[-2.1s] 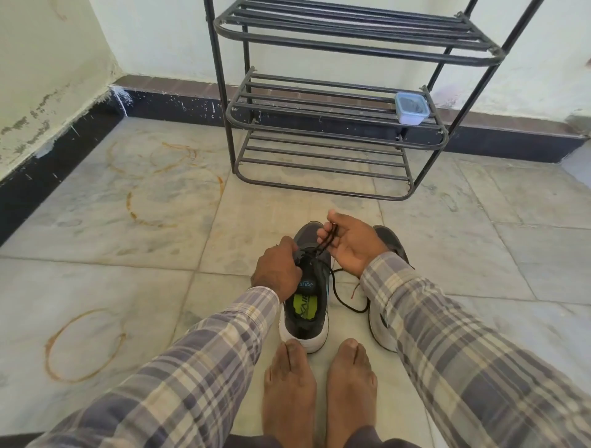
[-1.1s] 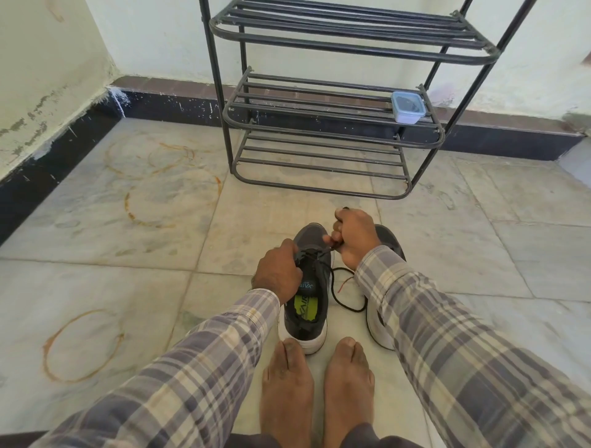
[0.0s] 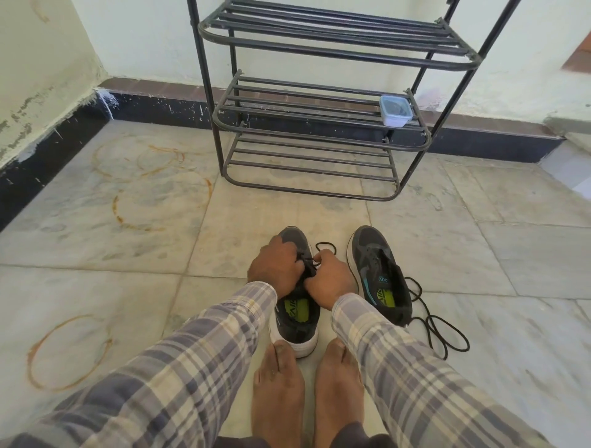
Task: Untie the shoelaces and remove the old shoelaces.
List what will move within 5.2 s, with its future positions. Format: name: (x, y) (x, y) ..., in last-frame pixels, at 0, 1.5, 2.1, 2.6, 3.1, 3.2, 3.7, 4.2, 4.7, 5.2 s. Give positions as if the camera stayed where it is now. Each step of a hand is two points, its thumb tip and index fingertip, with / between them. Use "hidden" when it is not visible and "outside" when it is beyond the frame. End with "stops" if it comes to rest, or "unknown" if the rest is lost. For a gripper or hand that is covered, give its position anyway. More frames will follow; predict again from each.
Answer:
black shoelace: (316, 259) (315, 259) (310, 257) (312, 255) (292, 256) (294, 256) (309, 255) (314, 260) (306, 260) (309, 260)
left hand: (298, 257)/(290, 261) (295, 255)/(294, 248) (294, 240)/(295, 245) (303, 256)/(297, 258) (264, 228)/(273, 229) (261, 227)/(269, 237) (301, 253)/(303, 243) (286, 243)/(289, 243) (299, 251)/(285, 242) (302, 254)/(302, 245)
right hand: (310, 280)/(315, 261) (309, 280)/(313, 265) (308, 280)/(313, 263) (315, 279)/(308, 273) (314, 282)/(309, 266) (314, 282)/(310, 266) (316, 283)/(313, 265) (314, 284)/(315, 268) stops

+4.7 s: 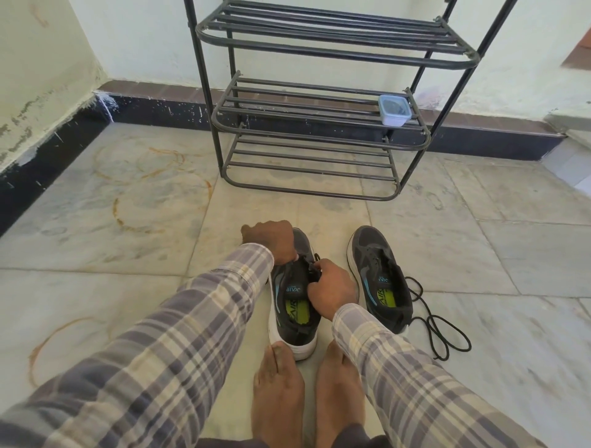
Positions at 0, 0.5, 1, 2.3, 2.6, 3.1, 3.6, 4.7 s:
black shoelace: (306, 260) (309, 261) (292, 246) (268, 250) (271, 265) (266, 241) (276, 244) (277, 245)
left hand: (299, 252)/(284, 243) (301, 254)/(302, 246) (284, 221)/(291, 222) (246, 225)/(249, 225) (283, 254)/(287, 250) (291, 273)/(288, 261) (287, 273)/(287, 269) (289, 278)/(294, 274)
right hand: (314, 284)/(313, 268) (315, 285)/(315, 272) (311, 284)/(312, 270) (310, 288)/(311, 267) (302, 269)/(292, 243) (302, 256)/(299, 252) (299, 254)/(309, 260) (306, 257)/(305, 251)

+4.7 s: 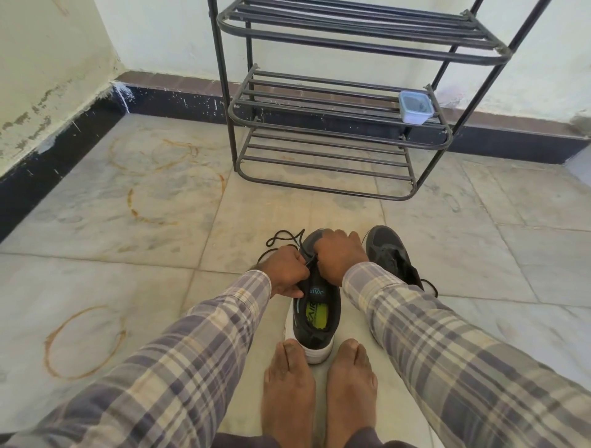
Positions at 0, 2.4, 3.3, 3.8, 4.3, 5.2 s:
black shoelace: (290, 242) (331, 272) (321, 265) (317, 256) (311, 254) (306, 249)
left hand: (302, 276)/(307, 272) (290, 287)/(296, 285) (298, 248)/(293, 252) (307, 247)/(315, 242) (285, 236)/(289, 244) (296, 222)/(301, 227)
right hand: (320, 254)/(318, 248) (347, 256)/(355, 248) (328, 275)/(326, 266) stops

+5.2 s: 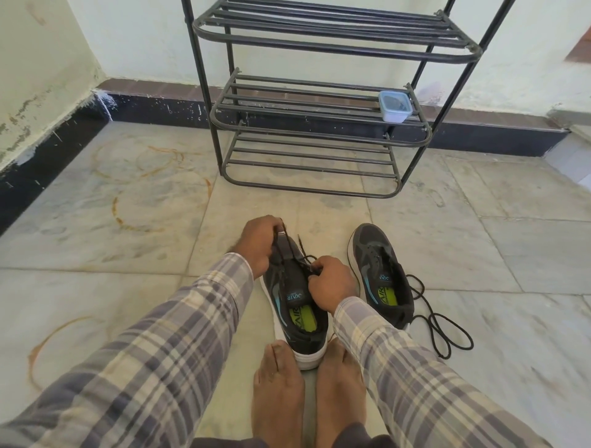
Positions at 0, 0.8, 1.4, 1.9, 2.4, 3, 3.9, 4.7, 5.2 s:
black shoelace: (292, 249) (284, 240) (278, 249) (279, 235) (290, 231) (312, 230) (327, 241) (324, 243) (299, 251)
left hand: (280, 224)/(286, 228) (276, 215)/(283, 223) (295, 225)/(281, 230) (279, 198)/(279, 208) (294, 234)/(286, 237) (328, 208)/(335, 196) (280, 271)/(273, 263) (270, 274)/(267, 263) (272, 273)/(266, 260)
right hand: (313, 275)/(312, 266) (312, 276)/(310, 268) (312, 276)/(310, 267) (312, 277)/(310, 268) (312, 277)/(310, 269) (313, 277)/(309, 269) (292, 256)/(281, 246) (279, 262)/(275, 253) (295, 238)/(290, 242)

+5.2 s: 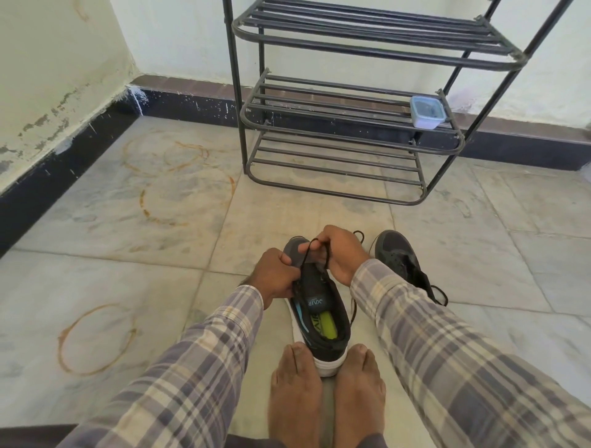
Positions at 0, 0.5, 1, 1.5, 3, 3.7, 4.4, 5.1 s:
black sneaker with white sole: (316, 305) (316, 305) (317, 304) (318, 304) (312, 300) (292, 287) (299, 293) (293, 277)
black sneaker with white sole: (403, 271) (403, 271) (403, 271) (403, 271) (403, 271) (403, 271) (403, 271) (419, 310)
black shoelace: (324, 254) (352, 303) (334, 265) (333, 266) (355, 266) (355, 254) (450, 244) (456, 293)
left hand: (295, 274)/(289, 261) (294, 275)/(290, 263) (294, 275)/(290, 262) (297, 275)/(292, 264) (298, 269)/(295, 260) (279, 227)/(270, 243) (306, 234)/(302, 249) (308, 307)/(312, 286)
right hand: (319, 241)/(315, 245) (315, 263)/(315, 253) (327, 241)/(326, 246) (333, 239)/(330, 238) (359, 205)/(354, 212) (340, 272)/(340, 259) (441, 223)/(451, 203) (427, 365)/(429, 313)

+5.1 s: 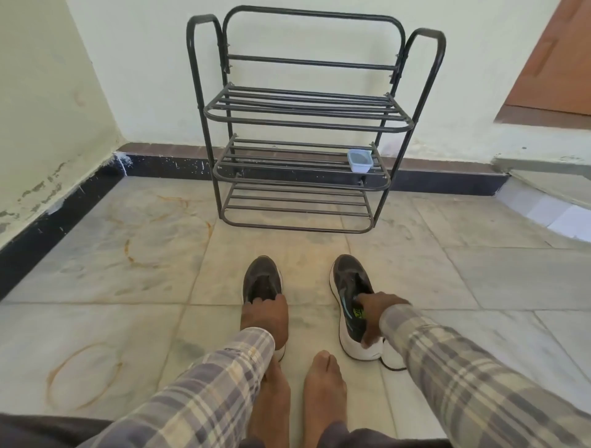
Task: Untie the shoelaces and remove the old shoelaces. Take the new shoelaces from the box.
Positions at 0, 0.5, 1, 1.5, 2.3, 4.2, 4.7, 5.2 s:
black sneaker with white sole: (264, 301) (243, 290) (237, 299) stops
black sneaker with white sole: (355, 306) (291, 293) (280, 306) stops
black shoelace: (397, 301) (405, 333) stops
small blue plastic box: (360, 161) (360, 161) (360, 161) (360, 161) (350, 159) (302, 276) (265, 261) (264, 257)
left hand: (274, 318)/(276, 302) (256, 302)/(258, 288) (266, 280)/(263, 268) (300, 184)/(299, 178) (292, 174)/(292, 176) (291, 268)/(294, 271) (243, 253)/(268, 261) (297, 373)/(296, 377)
right hand: (369, 352)/(371, 313) (294, 314)/(296, 305) (292, 278)/(306, 262) (342, 183)/(361, 169) (347, 163)/(359, 154) (293, 293)/(316, 270) (247, 273)/(279, 258) (244, 263)/(272, 251)

